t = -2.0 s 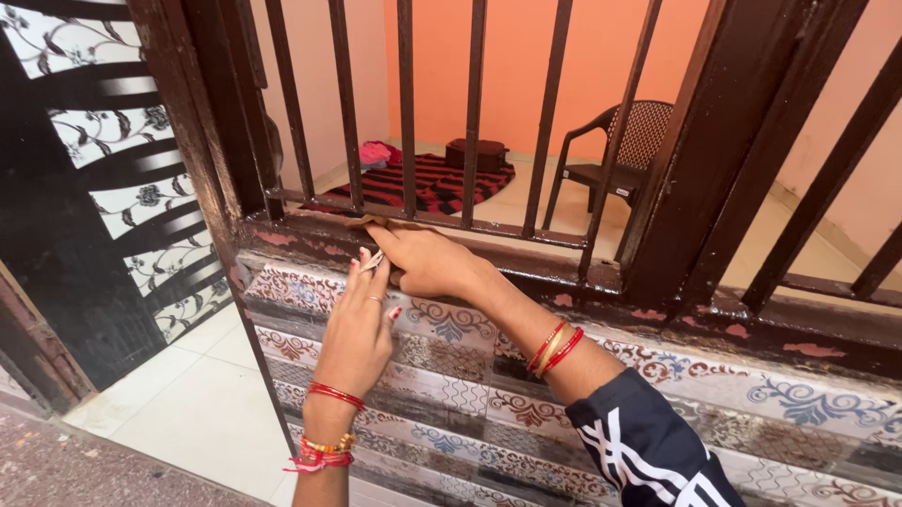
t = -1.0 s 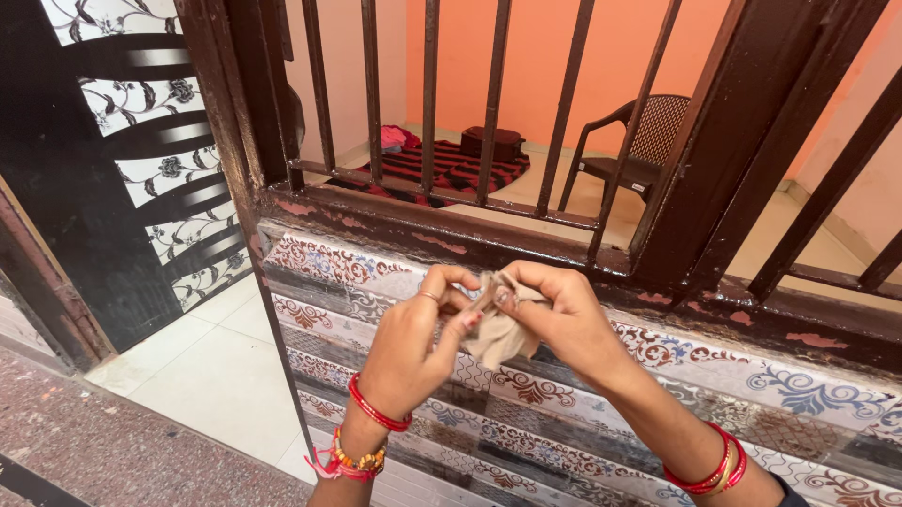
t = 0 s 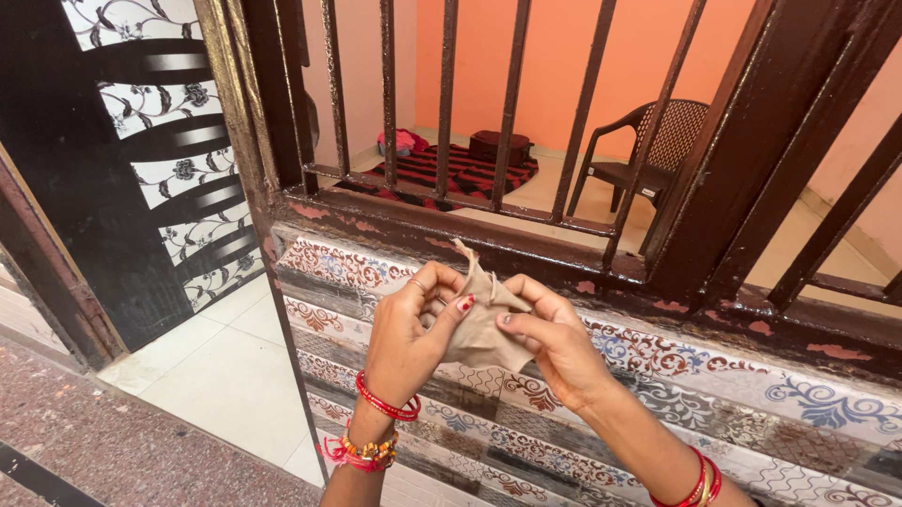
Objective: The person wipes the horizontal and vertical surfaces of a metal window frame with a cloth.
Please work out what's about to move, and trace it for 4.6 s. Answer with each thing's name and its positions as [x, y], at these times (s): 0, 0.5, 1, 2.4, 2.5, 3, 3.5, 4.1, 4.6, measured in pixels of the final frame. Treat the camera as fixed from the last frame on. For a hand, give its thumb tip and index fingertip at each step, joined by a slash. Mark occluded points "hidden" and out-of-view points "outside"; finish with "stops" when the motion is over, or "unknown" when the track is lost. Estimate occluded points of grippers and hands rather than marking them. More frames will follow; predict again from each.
beige cleaning cloth: [483, 318] [561, 302] [492, 263] [480, 265] [485, 306] [491, 318] [523, 341] [479, 312] [504, 130]
left hand: [467, 299]/[464, 292] [459, 298]/[448, 271] [459, 305]/[446, 253] [448, 297]/[419, 230] [478, 325]/[448, 229] [459, 297]/[469, 294] [518, 328]/[513, 313] [463, 290]/[471, 276] [513, 163]/[510, 152]
right hand: [497, 319]/[495, 305] [545, 324]/[552, 285] [501, 261]/[504, 224] [491, 275]/[487, 240] [496, 305]/[490, 285] [497, 288]/[499, 317] [525, 288]/[517, 323] [643, 207]/[695, 160] [624, 202]/[637, 172]

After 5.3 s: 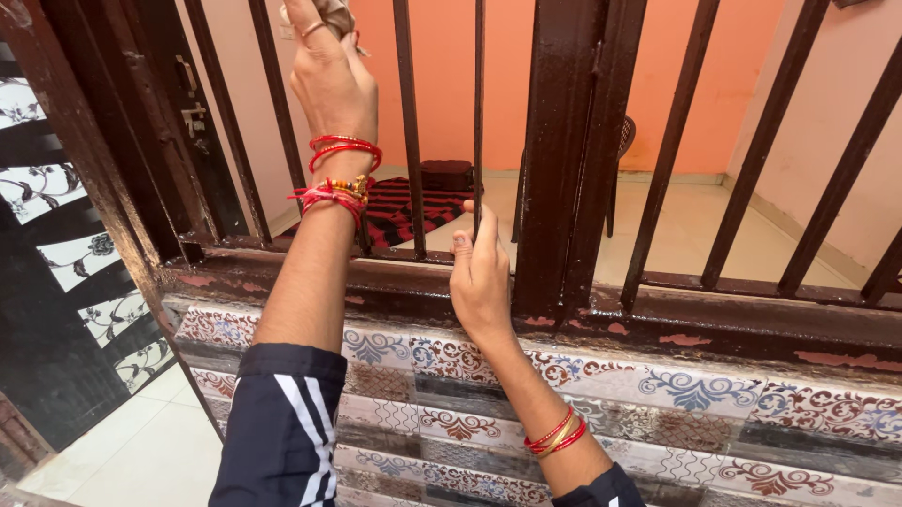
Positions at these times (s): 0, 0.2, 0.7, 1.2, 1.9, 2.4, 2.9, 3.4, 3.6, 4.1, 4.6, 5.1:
beige cleaning cloth: [333, 17] [332, 47] [367, 204] [362, 264] [355, 346] [384, 294] [288, 280] [349, 276] [426, 312] [295, 282] [414, 289] [385, 285]
left hand: [343, 32]/outside [344, 68]/[301, 22] [358, 217]/[356, 201] [333, 262]/[347, 242] [334, 342]/[328, 313] [400, 316]/[405, 297] [272, 286]/[289, 267] [344, 277]/[354, 275] [432, 321]/[445, 293] [272, 272]/[286, 266] [407, 295]/[415, 290] [369, 295]/[377, 273]

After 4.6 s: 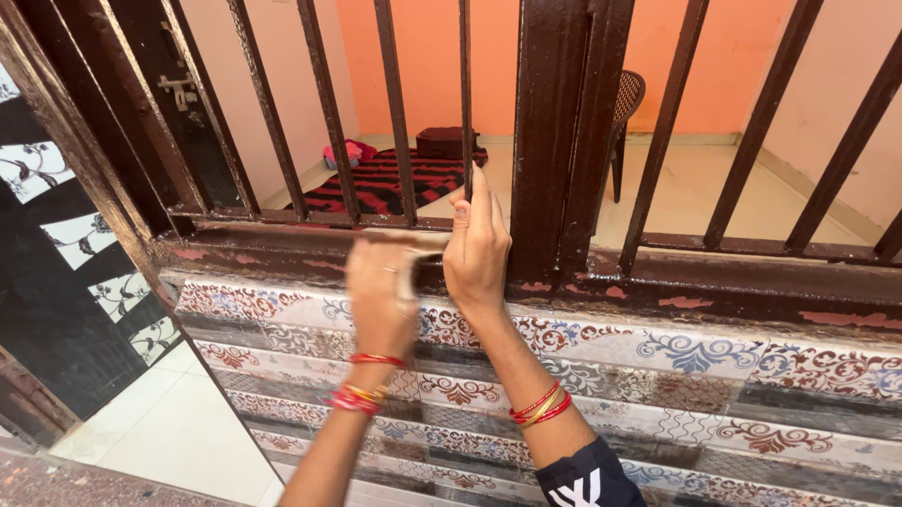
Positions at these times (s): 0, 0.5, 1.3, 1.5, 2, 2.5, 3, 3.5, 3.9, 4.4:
beige cleaning cloth: [409, 256] [379, 253] [249, 262] [281, 197] [404, 221] [393, 241] [435, 221] [377, 282] [380, 283] [356, 309]
left hand: [401, 263]/[410, 258] [362, 263]/[370, 241] [236, 270]/[240, 260] [310, 229]/[291, 214] [390, 247]/[401, 213] [387, 272]/[389, 232] [434, 264]/[443, 223] [369, 319]/[383, 269] [373, 315]/[390, 268] [354, 319]/[368, 284]
right hand: [466, 200]/[476, 162] [468, 198]/[478, 167] [467, 200]/[478, 167] [470, 199]/[480, 165] [473, 197]/[478, 161] [470, 204]/[478, 159] [458, 216]/[478, 162] [466, 204]/[474, 159] [430, 262]/[430, 204] [362, 318]/[359, 261]

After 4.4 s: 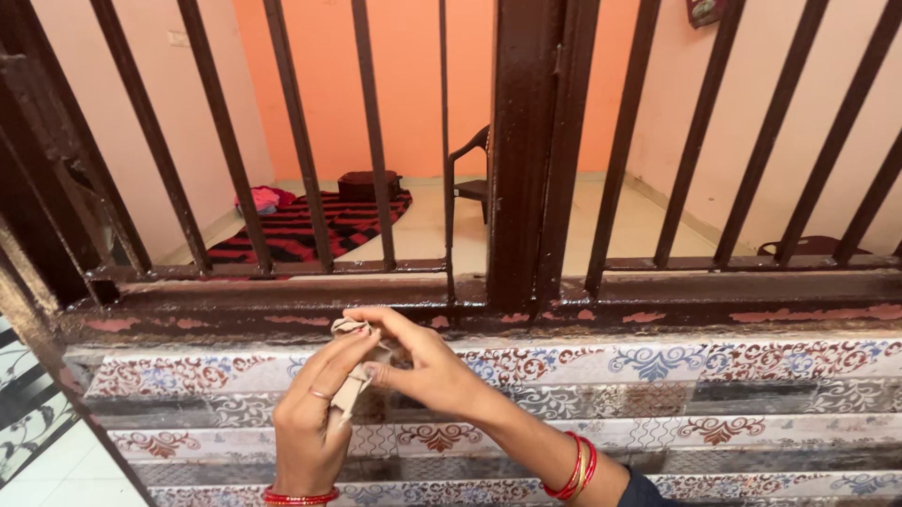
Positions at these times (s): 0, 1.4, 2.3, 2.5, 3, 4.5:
beige cleaning cloth: [354, 366] [324, 264] [337, 315] [280, 299] [133, 321] hidden
left hand: [352, 378]/[366, 337] [358, 386]/[340, 313] [317, 389]/[267, 322] [328, 395]/[271, 340] [313, 398]/[292, 347] [348, 421]/[302, 354]
right hand: [362, 375]/[349, 314] [357, 281]/[362, 259] [365, 329]/[353, 304] [298, 330]/[289, 301] [155, 336]/[115, 299] unknown

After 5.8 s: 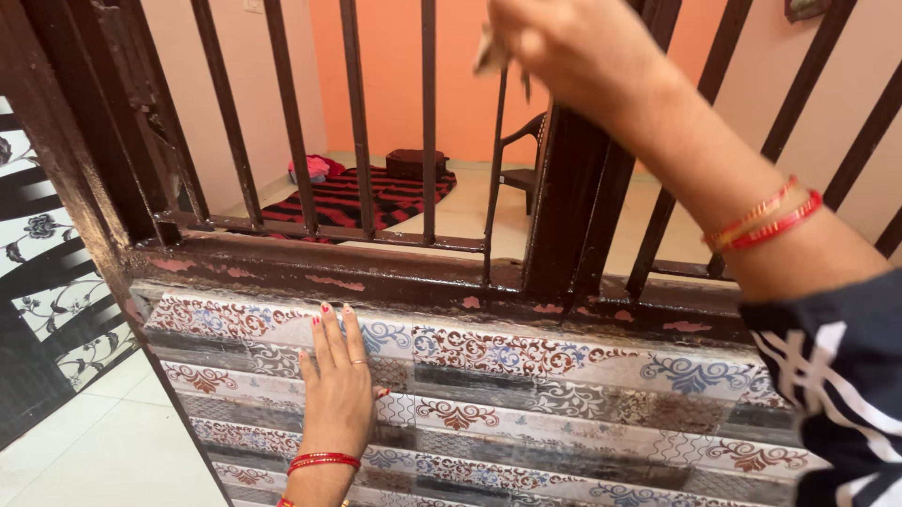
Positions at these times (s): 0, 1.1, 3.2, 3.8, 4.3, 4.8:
beige cleaning cloth: [495, 52] [487, 220] [589, 60] [619, 39] [599, 51] [578, 64]
left hand: [382, 388]/[343, 310] [358, 351]/[355, 303] [364, 355]/[348, 305] stops
right hand: [508, 34]/[519, 22] [493, 214]/[499, 196] [625, 85]/[616, 73] [640, 19]/[634, 37] [540, 244]/[521, 228] [582, 61]/[590, 63]

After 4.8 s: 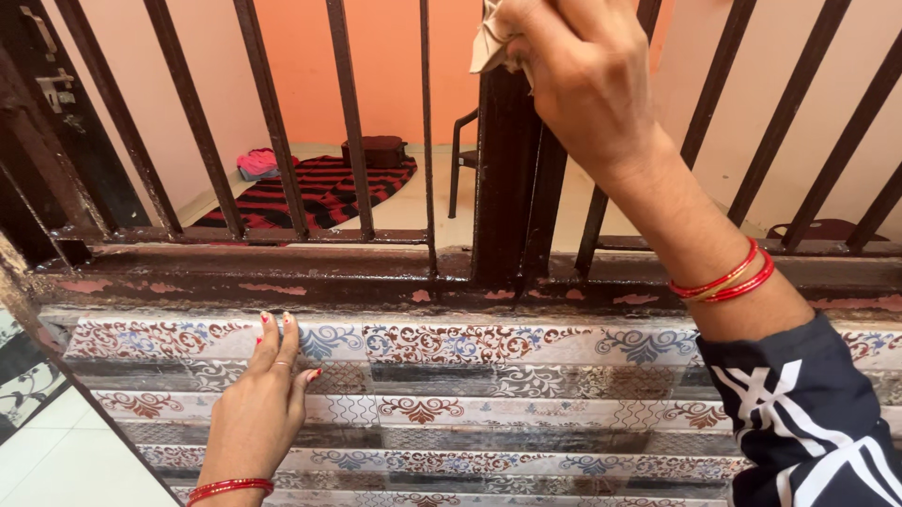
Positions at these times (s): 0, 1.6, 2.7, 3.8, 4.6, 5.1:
beige cleaning cloth: [496, 39] hidden [352, 366] [328, 394] [360, 379] [368, 393]
left hand: [310, 371]/[291, 315] [303, 368]/[285, 311] [319, 353]/[319, 344] [308, 358]/[305, 341] [306, 363]/[335, 342] [339, 374]/[339, 332]
right hand: [499, 36]/[508, 37] [327, 12]/[328, 4] [340, 361]/[334, 344] [344, 377]/[336, 369] [370, 356]/[359, 348] [391, 363]/[367, 356]

